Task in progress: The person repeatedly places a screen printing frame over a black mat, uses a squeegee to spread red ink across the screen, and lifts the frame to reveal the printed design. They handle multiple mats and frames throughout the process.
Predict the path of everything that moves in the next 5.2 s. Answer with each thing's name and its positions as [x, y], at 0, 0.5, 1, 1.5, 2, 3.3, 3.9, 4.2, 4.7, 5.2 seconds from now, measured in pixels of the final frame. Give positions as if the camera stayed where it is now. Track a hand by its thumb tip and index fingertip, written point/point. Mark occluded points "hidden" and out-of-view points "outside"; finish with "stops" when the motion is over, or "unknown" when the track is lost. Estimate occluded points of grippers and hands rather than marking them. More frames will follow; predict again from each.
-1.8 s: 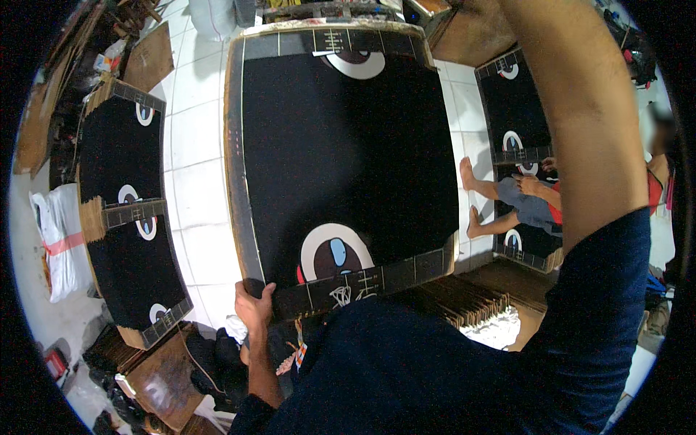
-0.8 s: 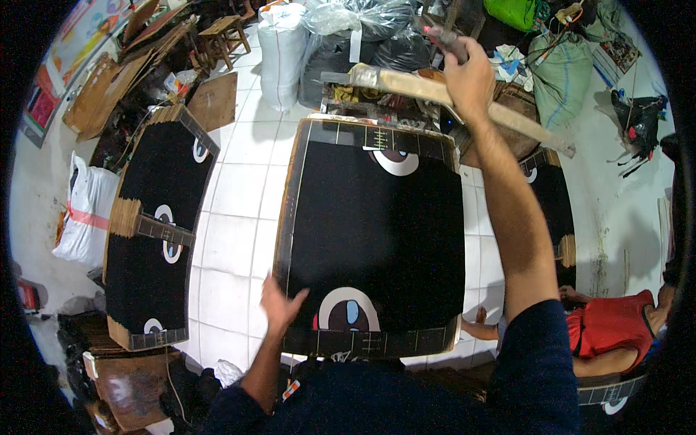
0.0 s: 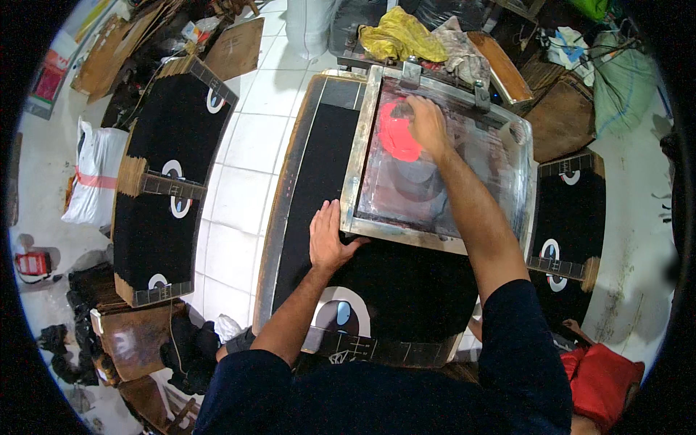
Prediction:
board with black printed fabric: hidden hidden hidden hidden hidden hidden [288, 286] [250, 232] [232, 291] [321, 228]
screen printing frame: [440, 163] [436, 163] [435, 160] [433, 158] [433, 160] [476, 75] [486, 63] [498, 67] [513, 59] [515, 61]
small squeegee: [403, 110] [404, 118] [410, 146] [414, 140] [408, 143] [543, 26] [542, 4] [536, 3] outside outside
left hand: [365, 239]/[336, 201] [364, 240]/[334, 203] [367, 236]/[338, 198] [368, 237]/[344, 203] [367, 237]/[342, 204] [300, 305]/[297, 297] [275, 321]/[275, 319] [226, 261]/[228, 262] [274, 341]/[272, 334] [254, 290]/[232, 287]
right hand: [413, 118]/[408, 104] [413, 122]/[405, 111] [420, 149]/[412, 142] [423, 146]/[416, 130] [418, 149]/[411, 135] [543, 33]/[554, 28] [543, 8]/[557, 8] [538, 6]/[551, 4] outside outside

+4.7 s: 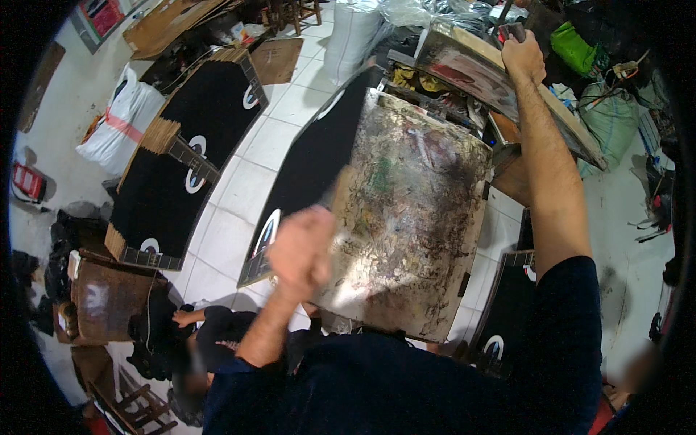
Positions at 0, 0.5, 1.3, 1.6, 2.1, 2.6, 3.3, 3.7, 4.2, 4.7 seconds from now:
board with black printed fabric: [313, 174] [348, 198] [392, 225] [384, 227] [389, 224] [392, 214] [382, 225] stops
screen printing frame: [502, 87] [504, 89] [501, 89] [502, 94] [500, 101] [506, 97] [443, 168] [439, 168] stops
small squeegee: [511, 34] [508, 31] hidden hidden hidden [518, 52] [432, 151] [418, 139] [417, 132] [426, 158]
left hand: [324, 239]/[333, 219] [271, 246]/[251, 239] [286, 265]/[277, 270] [281, 282]/[261, 275] [291, 271]/[270, 258] [305, 246]/[281, 227] [375, 202]/[358, 189] [380, 223]/[365, 186] [377, 225]/[364, 185] [380, 218]/[367, 181]
right hand: [510, 37]/[523, 35] [506, 35]/[520, 30] [521, 46]/[527, 45] [522, 42]/[529, 43] [524, 34]/[531, 38] [519, 54]/[526, 54] [438, 151]/[438, 141] [424, 140]/[421, 131] [422, 134]/[421, 122] [432, 155]/[430, 145]

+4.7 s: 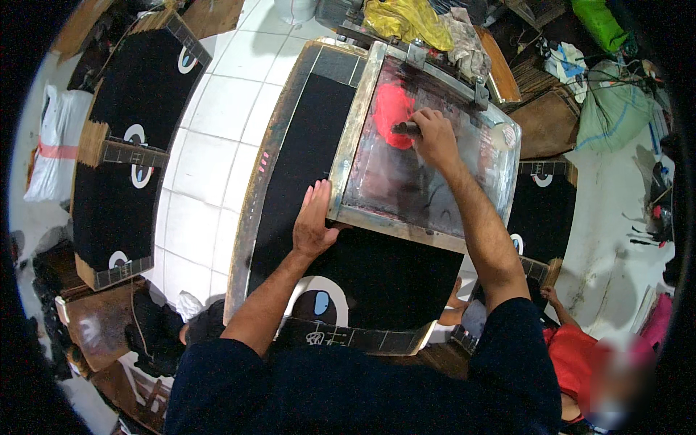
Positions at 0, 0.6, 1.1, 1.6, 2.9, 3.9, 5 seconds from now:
screen printing frame: [427, 150] [423, 148] [426, 152] [464, 143] [496, 117] [434, 156] [430, 154]
small squeegee: [407, 128] [405, 95] [411, 140] [467, 162] [536, 89] [395, 225] [395, 225]
left hand: [347, 223]/[326, 181] [345, 225]/[335, 188] [347, 225]/[337, 188] [389, 203]/[365, 155] [414, 181]/[409, 149] [347, 206]/[343, 198] [307, 193]/[321, 193]
right hand: [416, 131]/[413, 119] [409, 103]/[408, 82] [425, 155]/[418, 134] [470, 184]/[480, 169] [521, 127]/[543, 105] [447, 271]/[450, 275] [493, 263]/[485, 260]

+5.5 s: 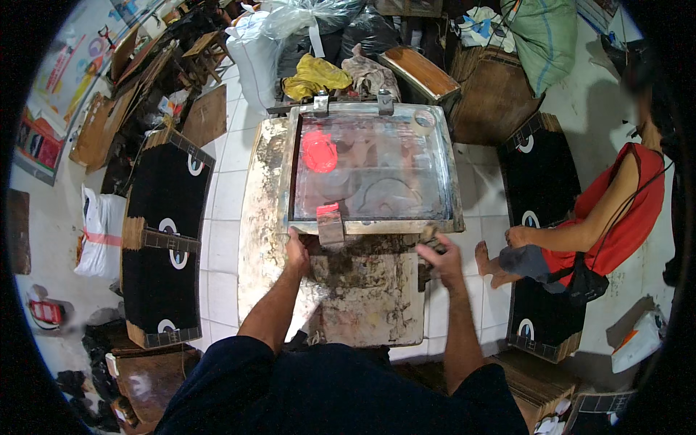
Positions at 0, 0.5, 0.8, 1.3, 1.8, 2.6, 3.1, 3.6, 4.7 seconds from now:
screen printing frame: [370, 167] [363, 169] [345, 153] stops
hammer: [431, 248] [406, 237] hidden hidden hidden hidden hidden hidden hidden
stack of boards with black fabric: [174, 187] [174, 187] [174, 187] [174, 187] [174, 187] [181, 192] [191, 199] [191, 191] [241, 189]
left hand: [287, 226]/[302, 225] [286, 226]/[309, 217] [291, 251]/[302, 252] [175, 313]/[177, 315] [201, 302]/[205, 305] [149, 249]/[146, 259] [161, 255]/[157, 266] [159, 264]/[152, 264] [193, 260]/[199, 274]
right hand: [417, 249]/[424, 236] [389, 234]/[414, 229] [431, 260]/[442, 262] [282, 187]/[289, 179] [207, 154]/[211, 150] [186, 133]/[174, 133] [190, 129]/[185, 135] [191, 117]/[186, 124] [229, 116]/[234, 116]

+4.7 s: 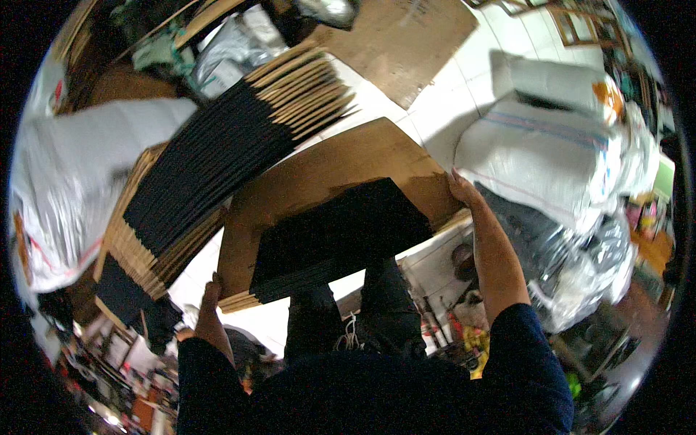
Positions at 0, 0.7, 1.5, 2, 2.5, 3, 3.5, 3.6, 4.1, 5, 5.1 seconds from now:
stack of boards with black fabric: [339, 223] [356, 241] [356, 160] [331, 188] [288, 267] [308, 314] [309, 342] [286, 358] stops
stack of boards with black fabric: [130, 299] [130, 299] [130, 299] [130, 299] [130, 299] [130, 299] [130, 299] [130, 299] [130, 299] [143, 315] [146, 317]
left hand: [219, 269]/[217, 281] [237, 228]/[229, 238] [390, 15]/[364, 9] [445, 80]/[444, 72] [405, 256]/[410, 241] [404, 327]/[393, 320] [420, 310]/[410, 304] [406, 315]/[401, 307] outside [171, 347]/[178, 341] [158, 345]/[166, 338]
right hand: [448, 179]/[450, 171] [465, 261]/[463, 257] [395, 276]/[388, 274] [286, 291]/[284, 289] [233, 327]/[231, 326] [249, 378]/[247, 368] [224, 244]/[222, 233] [212, 241]/[213, 229] [163, 227]/[165, 212] [187, 246]/[193, 240] [192, 254]/[199, 249]

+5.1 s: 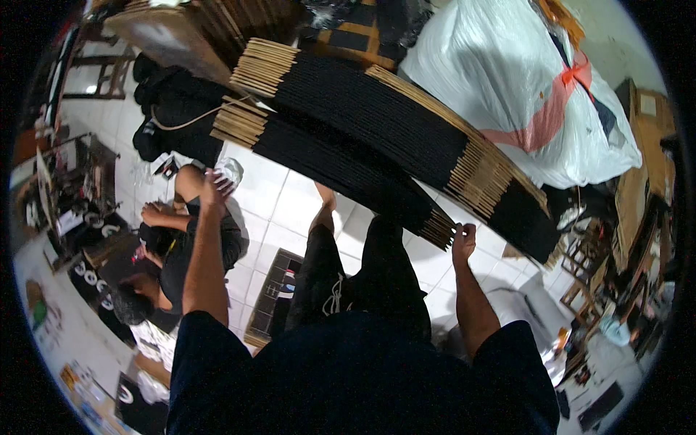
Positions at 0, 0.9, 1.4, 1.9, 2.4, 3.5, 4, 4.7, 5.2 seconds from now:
stack of boards with black fabric: [335, 172] [311, 204] [329, 218] [314, 260] [274, 242] [284, 197] [340, 214] [358, 257] [349, 237]
left hand: [209, 168]/[223, 173] [223, 151]/[215, 159] [227, 185]/[226, 185] [220, 279]/[221, 277] [236, 308]/[239, 305] [315, 308]/[321, 304] [416, 279]/[419, 278] [429, 314]/[430, 306] [412, 309]/[408, 300]
right hand: [459, 223]/[463, 226] [423, 242]/[421, 251] [443, 241]/[446, 247] [442, 214]/[451, 217] [323, 126]/[346, 123] [206, 71]/[219, 59] [215, 168]/[218, 153] [249, 247]/[249, 232] [243, 276]/[250, 271]

